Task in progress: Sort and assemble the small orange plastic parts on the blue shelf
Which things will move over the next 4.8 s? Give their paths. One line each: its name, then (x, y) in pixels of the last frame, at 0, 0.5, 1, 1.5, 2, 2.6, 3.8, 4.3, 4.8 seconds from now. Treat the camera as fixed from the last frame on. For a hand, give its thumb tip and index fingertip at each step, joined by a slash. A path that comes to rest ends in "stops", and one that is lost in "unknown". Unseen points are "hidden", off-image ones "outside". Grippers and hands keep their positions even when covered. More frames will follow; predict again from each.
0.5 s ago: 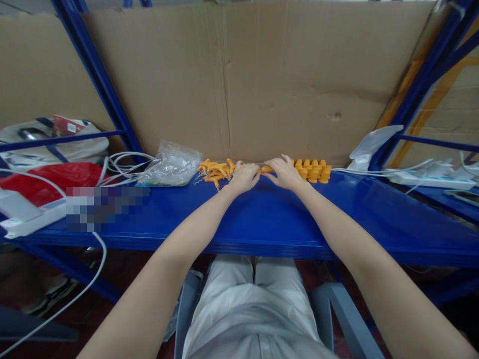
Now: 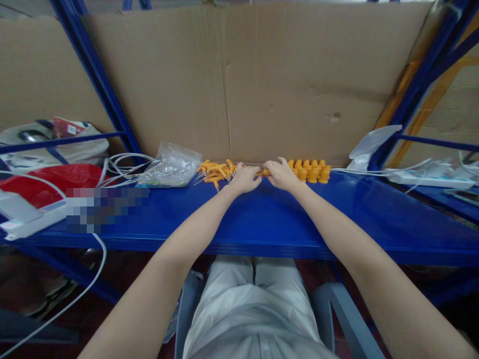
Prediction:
orange T-handle corkscrew: (257, 174) (258, 174) (256, 176) (255, 173) (251, 170) (250, 168) (254, 183) (261, 183) (261, 184)
orange plastic corkscrew sleeve: (266, 173) (267, 172) (267, 175) (267, 171) (283, 164) (289, 179) (288, 180) (286, 179) (283, 179)
left hand: (259, 176)/(259, 177) (259, 177)/(258, 179) (257, 179)/(257, 180) (262, 175)/(259, 179) (254, 170)/(253, 176) (250, 174)/(256, 174) (254, 185)/(260, 189) (257, 185)/(266, 185) (258, 184)/(260, 185)
right hand: (266, 173)/(261, 169) (266, 173)/(262, 170) (264, 178)/(261, 175) (268, 168)/(262, 168) (281, 165)/(281, 160) (288, 181)/(293, 166) (286, 183)/(292, 167) unknown

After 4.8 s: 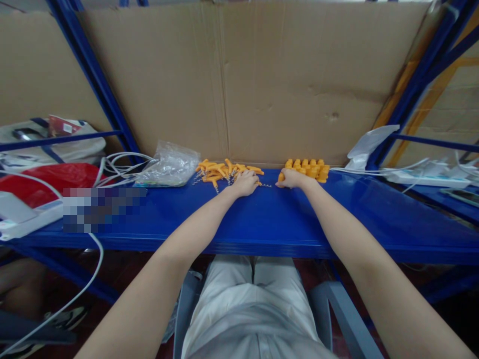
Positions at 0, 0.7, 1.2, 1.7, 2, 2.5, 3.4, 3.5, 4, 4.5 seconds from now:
orange T-handle corkscrew: (260, 183) (254, 179) (254, 181) (252, 183) (252, 183) (252, 178) stops
orange plastic corkscrew sleeve: (281, 178) (275, 179) (276, 178) (268, 181) (269, 180) (269, 178) stops
left hand: (257, 184)/(259, 184) (254, 180)/(254, 180) (256, 181)/(255, 181) (255, 183)/(251, 175) (247, 187)/(250, 184) (248, 183)/(250, 176) stops
right hand: (276, 184)/(277, 179) (277, 183)/(271, 179) (277, 182)/(272, 178) (269, 185)/(263, 180) (270, 184)/(264, 179) (270, 183)/(262, 176) (270, 177)/(272, 176) (269, 174)/(272, 178) (269, 179)/(269, 175) (269, 171)/(271, 184)

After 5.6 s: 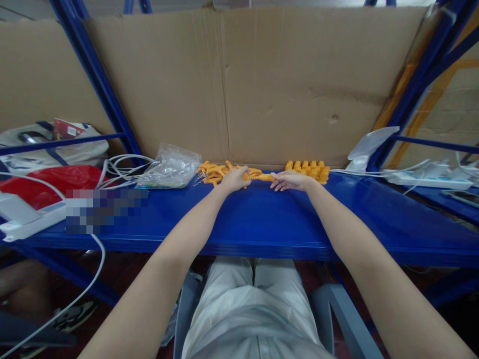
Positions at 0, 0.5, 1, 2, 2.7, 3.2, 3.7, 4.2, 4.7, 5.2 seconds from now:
orange T-handle corkscrew: (252, 177) (253, 176) (269, 153) (276, 169) stops
orange plastic corkscrew sleeve: (267, 177) (267, 176) (282, 155) (286, 170) (288, 172) (288, 172) (288, 172) hidden hidden hidden
orange plastic corkscrew sleeve: hidden hidden hidden hidden (300, 167) (298, 176) (288, 177) (279, 180) stops
left hand: (248, 181)/(249, 175) (249, 180)/(248, 173) (246, 179)/(247, 174) (245, 184)/(248, 182) (248, 167)/(252, 164) (262, 175)/(257, 179) (252, 188)/(258, 184) (246, 185)/(249, 185) stops
right hand: (268, 174)/(270, 183) (270, 179)/(268, 176) (281, 159)/(282, 153) (279, 174)/(274, 175) (297, 165)/(300, 164) (294, 173)/(298, 169) (284, 184)/(288, 185) (277, 185)/(278, 182) (283, 184)/(281, 181) (281, 185)/(279, 182)

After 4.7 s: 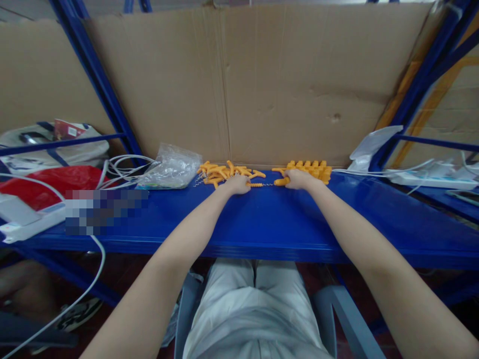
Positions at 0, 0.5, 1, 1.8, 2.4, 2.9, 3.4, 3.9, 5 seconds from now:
orange plastic corkscrew sleeve: (281, 182) (279, 181) (280, 181) (280, 178) (279, 178) (273, 176) stops
left hand: (248, 186)/(250, 187) (247, 186)/(250, 186) (247, 184)/(249, 186) (247, 182)/(249, 180) stops
right hand: (284, 184)/(283, 181) (283, 185)/(280, 183) (285, 185)/(283, 182) (283, 183)/(281, 180) (276, 182)/(280, 182) (272, 180)/(274, 175) (268, 181)/(271, 179) (271, 174)/(275, 179) (269, 179)/(271, 178)

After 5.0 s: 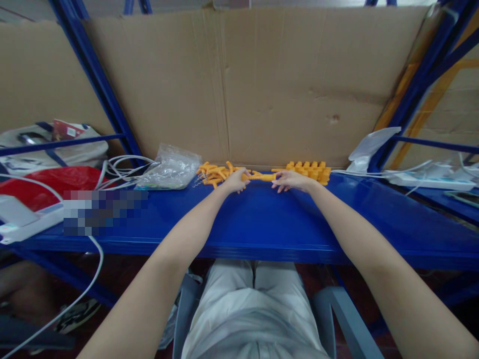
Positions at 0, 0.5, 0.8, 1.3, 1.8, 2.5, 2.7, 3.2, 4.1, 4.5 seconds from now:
left hand: (248, 181)/(249, 177) (248, 181)/(249, 177) (247, 181)/(249, 176) (248, 181)/(249, 177) (248, 181)/(250, 176) (252, 180)/(252, 177) (254, 178)/(252, 176) stops
right hand: (268, 180)/(270, 178) (269, 169)/(272, 185) (267, 178)/(272, 186) (269, 182)/(270, 176) (269, 173)/(273, 184) (270, 170)/(275, 184) (271, 168)/(274, 183) (271, 175)/(275, 180) (267, 173)/(276, 180) (268, 170)/(277, 180)

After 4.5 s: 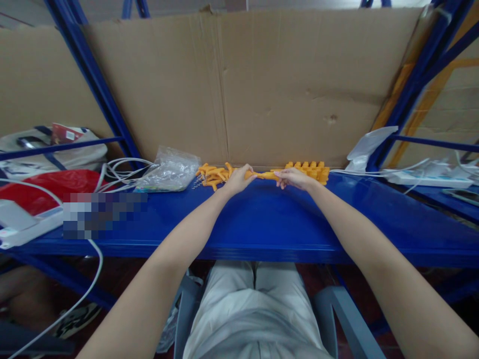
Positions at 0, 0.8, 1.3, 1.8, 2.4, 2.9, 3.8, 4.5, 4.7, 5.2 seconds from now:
orange T-handle corkscrew: (253, 175) (256, 175) (260, 178) (259, 178) (258, 177) (259, 178) (257, 176) (270, 158) (274, 164) (273, 169)
orange plastic corkscrew sleeve: (269, 176) (272, 171) (275, 175) (274, 179) (271, 176) (273, 177) (273, 175) (284, 158) (286, 166) (283, 172)
left hand: (255, 176)/(252, 174) (259, 176)/(255, 180) (263, 179)/(255, 181) (259, 181)/(255, 180) (261, 180)/(254, 183) (264, 180)/(255, 183) (261, 178)/(253, 179) (249, 179)/(250, 167) (249, 187)/(251, 181) (248, 187)/(248, 184)
right hand: (267, 171)/(276, 181) (272, 160)/(279, 171) (276, 165)/(278, 175) (269, 169)/(274, 181) (271, 167)/(273, 175) (274, 166)/(275, 177) (271, 165)/(278, 177) (282, 157)/(285, 157) (280, 168)/(282, 163) (280, 178)/(277, 174)

